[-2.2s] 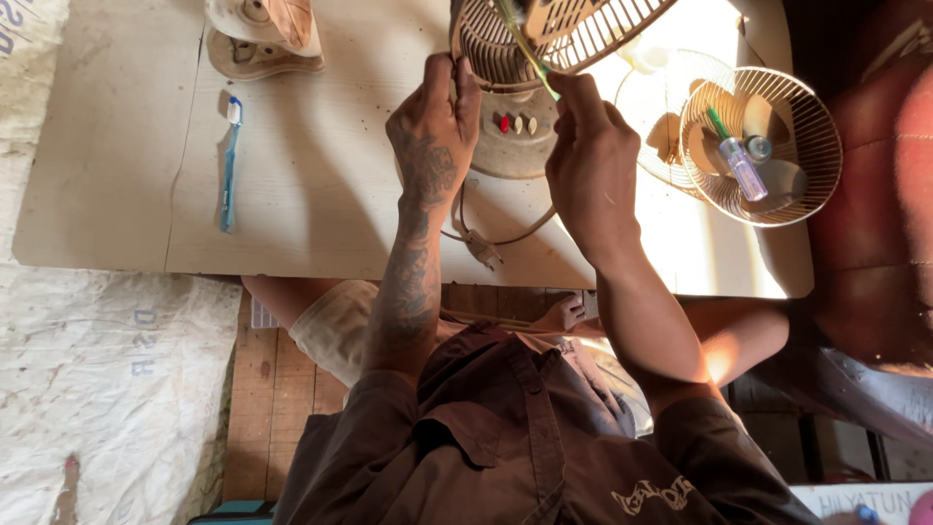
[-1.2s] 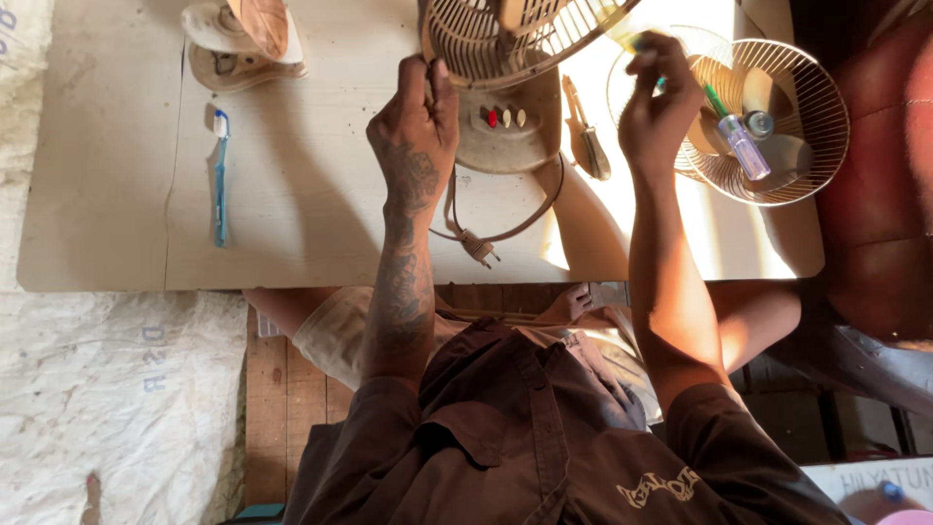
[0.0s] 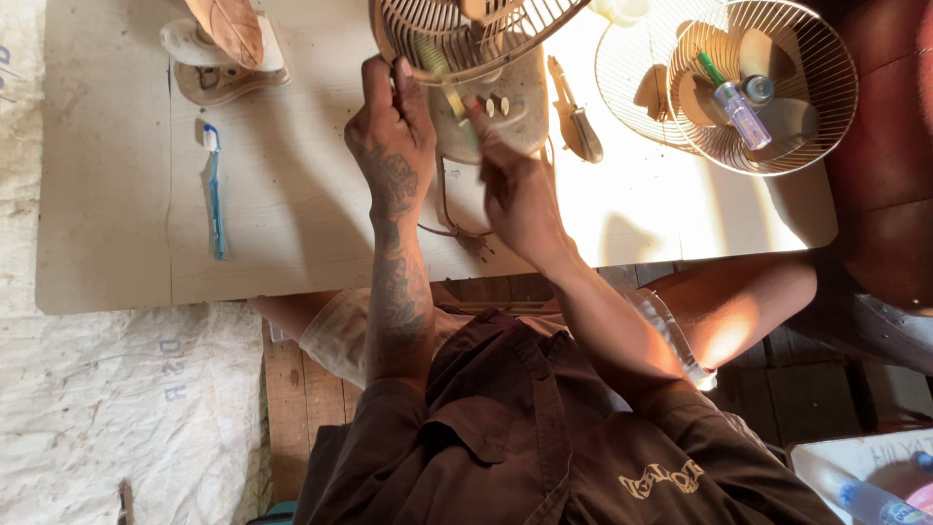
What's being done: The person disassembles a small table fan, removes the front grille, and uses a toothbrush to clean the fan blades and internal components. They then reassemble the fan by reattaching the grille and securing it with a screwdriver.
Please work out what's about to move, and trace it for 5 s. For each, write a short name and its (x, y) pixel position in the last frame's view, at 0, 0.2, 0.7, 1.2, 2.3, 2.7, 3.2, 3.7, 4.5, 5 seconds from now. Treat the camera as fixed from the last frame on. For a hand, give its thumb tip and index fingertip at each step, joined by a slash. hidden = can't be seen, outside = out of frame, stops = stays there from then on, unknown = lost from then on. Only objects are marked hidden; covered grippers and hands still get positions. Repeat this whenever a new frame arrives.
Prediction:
green toothbrush: (453, 99) (489, 108) (517, 109) (496, 122) (574, 86) (610, 69) hidden hidden (544, 177) (575, 157)
beige table fan: (484, 58) (483, 58) (484, 58) (480, 59) (479, 59) (472, 59) (479, 61) (479, 66) (447, 63) (447, 63)
left hand: (403, 68)/(403, 80) (402, 71)/(402, 80) (404, 70)/(402, 85) (406, 71)/(402, 87) (402, 75)/(398, 82) (417, 108)/(406, 122) (416, 0)/outside (418, 16)/outside (462, 156)/(477, 128) (482, 153)/(487, 128)
right hand: (501, 161)/(483, 114) (544, 159)/(517, 133) (551, 168)/(533, 121) (556, 170)/(533, 142) outside/(698, 5) (582, 113)/(588, 90) outside outside (561, 187)/(574, 147) (486, 181)/(492, 147)

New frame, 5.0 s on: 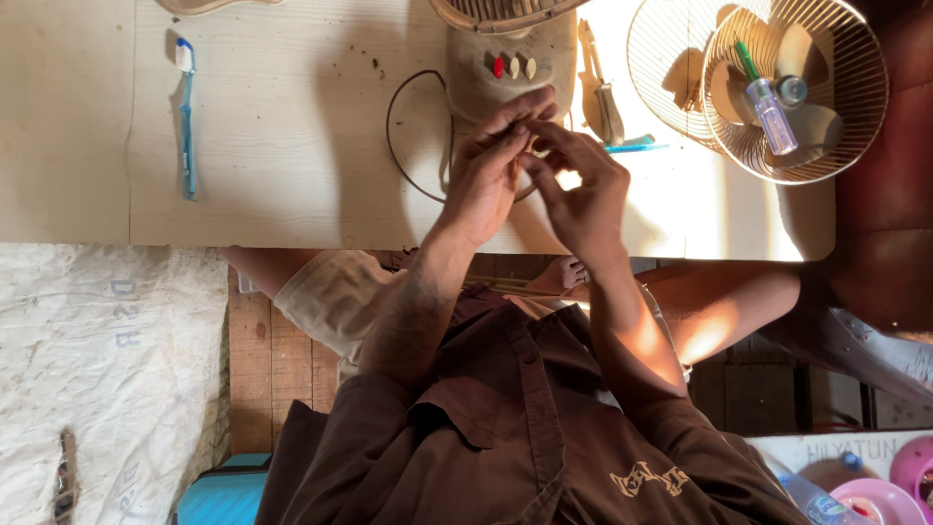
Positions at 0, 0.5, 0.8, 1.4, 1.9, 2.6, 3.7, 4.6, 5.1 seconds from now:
black-handled screwdriver: (602, 88) (602, 88) (602, 88) (602, 88) (602, 88) (602, 88) (602, 88) (661, 117) (605, 149)
beige table fan: (509, 25) (509, 25) (509, 25) (509, 25) outside outside (529, 9) stops
left hand: (523, 127)/(533, 99) (502, 129)/(514, 93) (501, 127)/(519, 88) outside outside outside (544, 142)/(542, 119) (512, 134)/(513, 139) (550, 112)/(569, 130)
right hand: (524, 159)/(537, 122) (508, 153)/(513, 130) (510, 145)/(509, 130) (658, 21)/(640, 19) outside outside (548, 146)/(599, 71) (668, 122)/(650, 125) (618, 161)/(594, 144)

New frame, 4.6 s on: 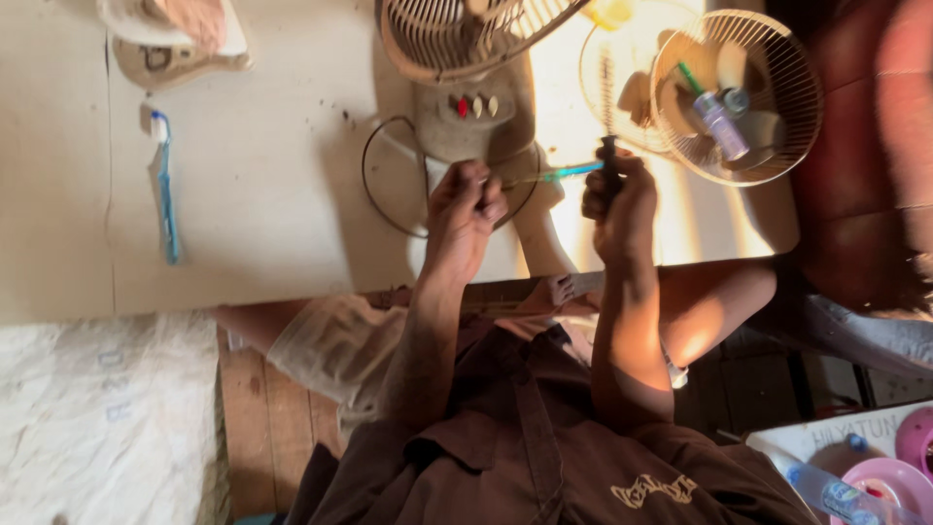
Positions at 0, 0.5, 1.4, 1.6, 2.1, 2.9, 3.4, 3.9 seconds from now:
black-handled screwdriver: (608, 140) (559, 178) (581, 174) (551, 189) (539, 212) (542, 216) (547, 210) (579, 134)
left hand: (471, 174)/(472, 178) (501, 151)/(522, 165) (496, 162)/(501, 179) (467, 144)/(491, 137) (447, 155)/(475, 136) (459, 157)/(479, 166) (465, 154)/(479, 154) (515, 66)/(536, 53)
right hand: (615, 144)/(600, 149) (571, 188)/(549, 174) (576, 195)/(576, 166) (566, 206)/(552, 186) (554, 230)/(544, 208) (551, 234)/(548, 205) (553, 230)/(550, 204) (584, 165)/(594, 135)

